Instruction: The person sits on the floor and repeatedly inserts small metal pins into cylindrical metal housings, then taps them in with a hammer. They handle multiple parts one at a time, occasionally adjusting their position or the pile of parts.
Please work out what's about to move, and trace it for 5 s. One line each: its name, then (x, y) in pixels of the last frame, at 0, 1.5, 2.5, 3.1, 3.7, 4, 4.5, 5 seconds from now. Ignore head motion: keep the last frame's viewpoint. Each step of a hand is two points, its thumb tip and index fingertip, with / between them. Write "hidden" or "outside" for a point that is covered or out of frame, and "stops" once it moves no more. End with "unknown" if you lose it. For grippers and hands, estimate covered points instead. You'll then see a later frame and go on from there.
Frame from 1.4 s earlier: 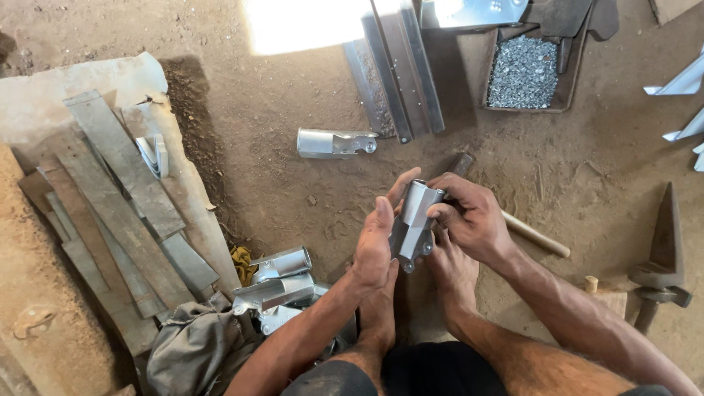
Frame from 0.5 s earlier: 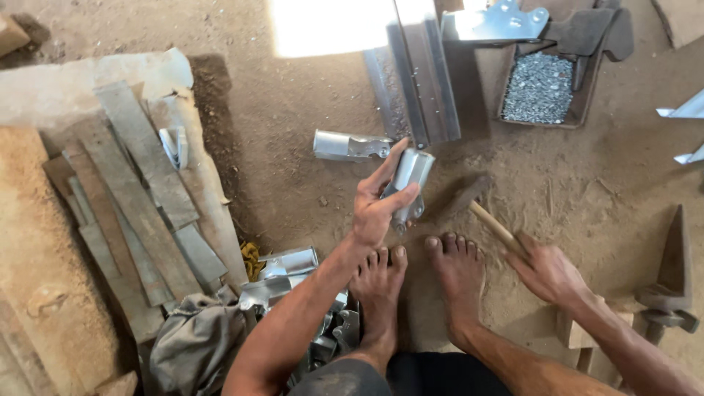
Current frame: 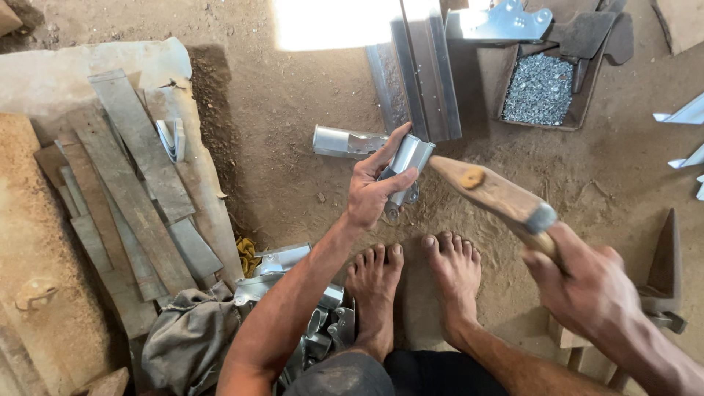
wooden-handled hammer: (528, 229) (639, 295) (514, 210) (514, 210) (514, 210) (514, 210) (514, 210) (491, 205)
silver metal housing: (406, 171) (410, 160) (391, 215) (403, 211) (398, 206) (394, 207) (395, 203) (381, 139)
left hand: (413, 175)/(405, 126) (417, 168)/(409, 121) (404, 235)/(392, 196) (403, 209)/(410, 184) (404, 212)/(411, 180) (406, 210)/(406, 182) (407, 203)/(404, 180) (394, 144)/(394, 126)
right hand: (525, 241)/(536, 242) (523, 255)/(538, 234) (549, 94)/(551, 89) (490, 130)/(491, 125) (432, 181)/(431, 169) (404, 209)/(400, 188) (406, 178)/(405, 170) (499, 229)/(513, 214)

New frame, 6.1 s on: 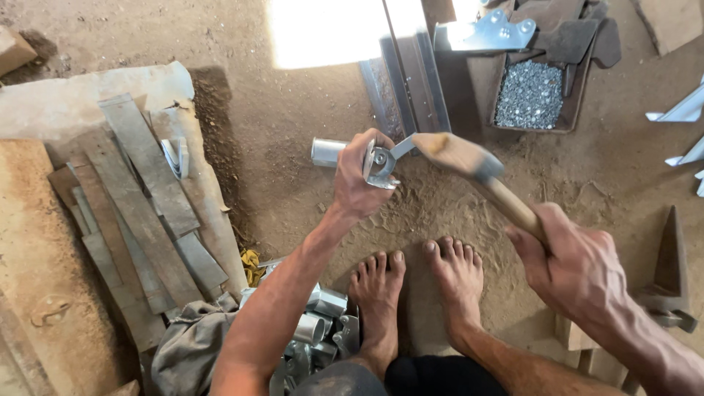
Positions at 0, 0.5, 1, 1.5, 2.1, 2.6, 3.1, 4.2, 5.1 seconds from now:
wooden-handled hammer: (497, 192) (478, 181) (535, 222) (484, 204) (499, 230) (499, 230) (499, 230) (499, 230) (521, 242)
silver metal housing: (381, 164) (381, 162) (381, 161) (377, 158) outside stops
silver metal housing: (328, 153) (328, 153) (328, 153) (328, 153) (346, 160) (393, 220) (398, 224) (412, 225) (406, 181)
left hand: (390, 171)/(390, 153) (388, 172)/(389, 153) (388, 172)/(389, 154) (392, 175)/(391, 150) (334, 173)/(335, 139) (384, 191)/(393, 168) (418, 240)/(391, 175) (399, 218)/(407, 183) (409, 175)/(402, 136)
right hand: (503, 222)/(527, 227) (509, 227)/(530, 232) (530, 238)/(550, 229) (493, 226)/(507, 225) (518, 111)/(523, 103) (431, 165)/(435, 158) (417, 161)/(426, 146) (426, 215)/(422, 197) (535, 276)/(548, 267)

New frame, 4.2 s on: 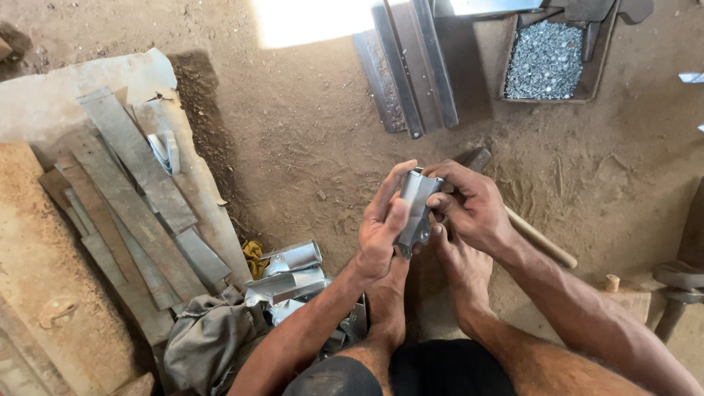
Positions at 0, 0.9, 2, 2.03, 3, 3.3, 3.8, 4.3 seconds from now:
wooden-handled hammer: (517, 224) (534, 221) (553, 206) (560, 221) (521, 208) (507, 204) stops
silver metal housing: (416, 211) (408, 164) (406, 157) (406, 155) (406, 149) (400, 162) (375, 176) (397, 174)
left hand: (401, 205)/(410, 166) (412, 156)/(402, 114) (410, 151)/(404, 110) (410, 150)/(404, 109) (414, 150)/(406, 107) (405, 169)/(385, 121) (394, 189)/(375, 141) (411, 188)/(403, 159)
right hand: (431, 198)/(426, 178) (549, 256)/(563, 245) (532, 208)/(560, 214) (529, 209)/(557, 216) (501, 201)/(516, 193) (531, 170)/(533, 159) (549, 67)/(554, 56) (417, 133)/(418, 119)

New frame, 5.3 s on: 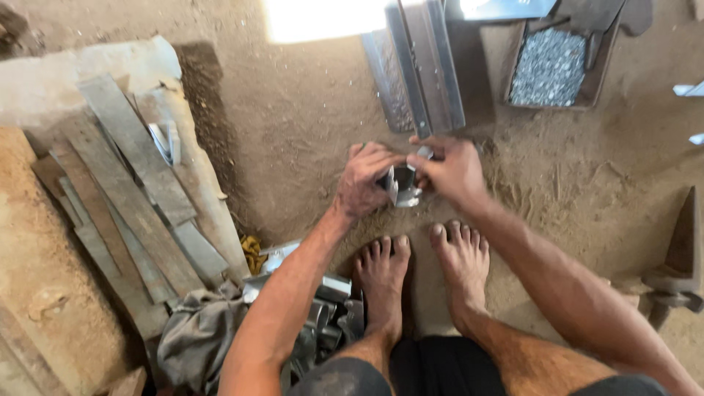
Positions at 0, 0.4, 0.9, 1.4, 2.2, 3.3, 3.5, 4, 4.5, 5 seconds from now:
wooden-handled hammer: hidden hidden (504, 200) (520, 190) (488, 157) (518, 204) (478, 197) stops
silver metal housing: (404, 185) (399, 194) (381, 136) (383, 148) (383, 144) hidden hidden hidden hidden hidden
silver metal housing: hidden hidden hidden hidden hidden hidden hidden (344, 320) (344, 320) (372, 243)
pile of silver metal housings: (319, 314) (319, 314) (319, 314) (319, 314) (319, 314) (319, 314) (319, 314) (319, 314) (301, 290) (312, 189)
left hand: (396, 189)/(404, 161) (415, 196)/(413, 166) (396, 145)/(393, 127) (397, 156)/(395, 137) (393, 153)/(393, 134) (474, 11)/outside (378, 181)/(366, 134) outside (285, 353)/(289, 344) (306, 233)/(276, 230)
right hand: (413, 159)/(413, 146) (450, 185)/(456, 163) (528, 248)/(541, 222) (529, 227)/(542, 217) (518, 211)/(538, 216) (525, 194)/(535, 176) (522, 168)/(530, 152) (395, 90)/(401, 68) (374, 73)/(396, 61) (371, 87)/(400, 69)

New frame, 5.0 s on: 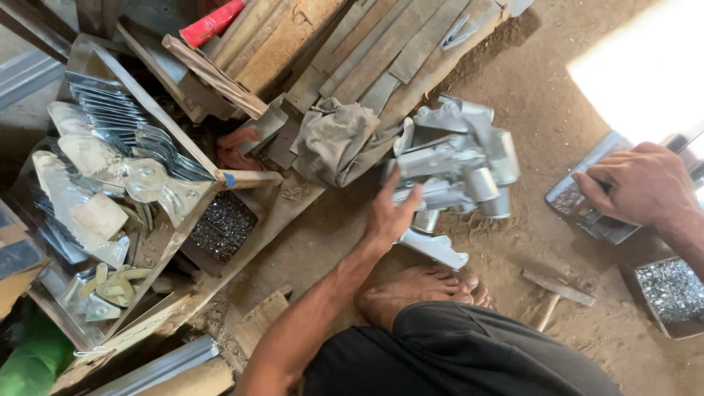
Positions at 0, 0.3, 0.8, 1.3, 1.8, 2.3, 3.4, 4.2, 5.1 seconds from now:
grey cloth rag: (339, 141) (332, 137) (336, 126) (348, 110) (317, 113) (317, 113) (312, 72) (372, 169) (461, 298)
silver metal housing: (432, 249) (458, 243) stops
silver metal housing: (453, 116) (483, 85) stops
pile of silver metal housings: (453, 176) (472, 183) (472, 183) (472, 183) (474, 178) (512, 153) stops
left hand: (421, 191)/(399, 166) (402, 164)/(400, 135) (299, 99)/(294, 101) (305, 90)/(309, 49) (424, 257)/(451, 220) (447, 252)/(483, 237) (294, 109)/(282, 55) (232, 52)/(229, 13) (386, 265)/(409, 257)
right hand: (578, 178)/(602, 192) (577, 179)/(600, 194) (578, 179)/(605, 201) (576, 182)/(594, 199) (575, 182)/(600, 201) (589, 225)/(598, 220) (468, 268)/(486, 246) (500, 334)/(488, 336) (440, 327)/(458, 303)

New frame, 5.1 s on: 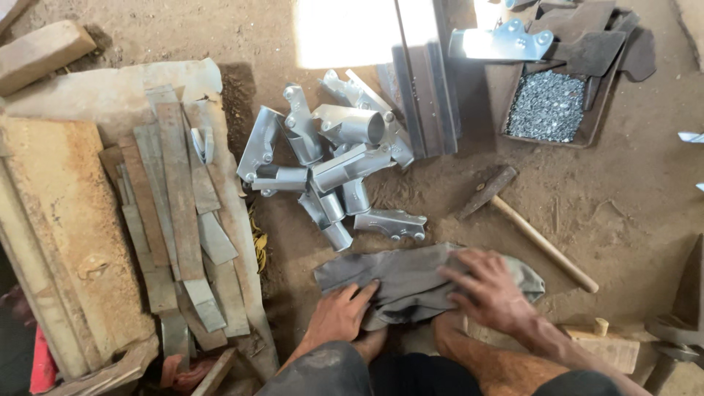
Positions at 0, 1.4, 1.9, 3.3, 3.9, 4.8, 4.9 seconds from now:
silver metal housing: (397, 144) (397, 144) hidden (394, 238) (414, 237) stops
pile of silver metal housings: (330, 160) (309, 144) (299, 147) (296, 152) stops
left hand: (366, 307)/(375, 280) (360, 192)/(375, 161) (361, 167)/(375, 144) (407, 234)/(399, 190) (426, 257)/(420, 198) (412, 226)/(426, 196) (411, 225)/(425, 195)
right hand: (451, 300)/(441, 270) (548, 130)/(558, 108) (559, 121)/(559, 118) (428, 160)/(430, 156) (428, 238)/(427, 217) (431, 234)/(434, 218) (430, 232)/(435, 217)

